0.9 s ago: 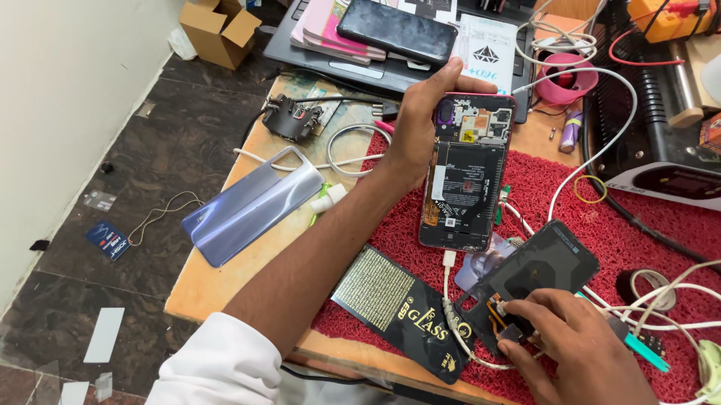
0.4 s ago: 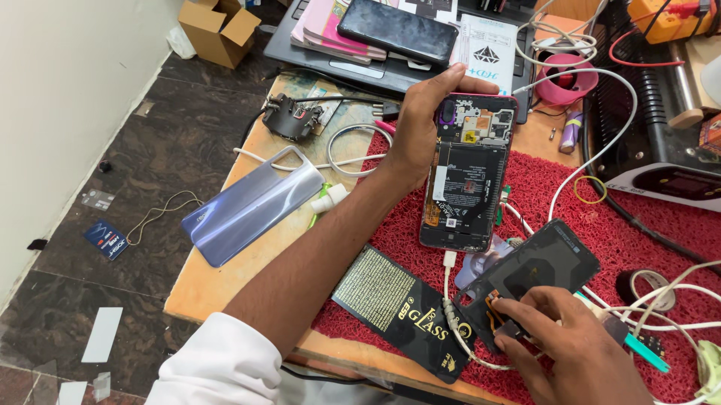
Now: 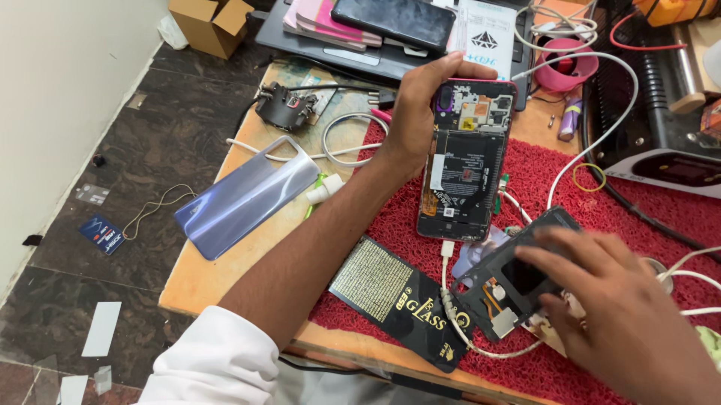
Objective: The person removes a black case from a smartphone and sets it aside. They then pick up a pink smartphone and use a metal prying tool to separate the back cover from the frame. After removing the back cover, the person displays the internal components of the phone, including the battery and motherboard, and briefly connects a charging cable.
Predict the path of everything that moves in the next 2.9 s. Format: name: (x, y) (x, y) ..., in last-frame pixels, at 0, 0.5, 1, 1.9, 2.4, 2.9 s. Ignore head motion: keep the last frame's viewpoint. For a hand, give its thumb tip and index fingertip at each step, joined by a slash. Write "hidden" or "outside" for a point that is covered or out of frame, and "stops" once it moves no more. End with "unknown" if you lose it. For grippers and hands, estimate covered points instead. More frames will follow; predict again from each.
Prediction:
pink smartphone with exposed internals: (465, 160) (463, 160) (462, 163) (475, 167) (474, 181) (477, 181)
black phone back cover: (520, 273) (521, 278) (551, 286) (496, 157) (512, 180) (523, 184)
left hand: (451, 54)/(491, 78) (445, 56)/(487, 77) (447, 59)/(486, 81) (474, 76)/(494, 91) (494, 87)/(520, 78) (509, 117)/(525, 90)
right hand: (544, 310)/(523, 255) (553, 306)/(509, 234) (564, 299)/(562, 250) (489, 159)/(515, 157) (507, 159)/(511, 139) (520, 173)/(526, 135)

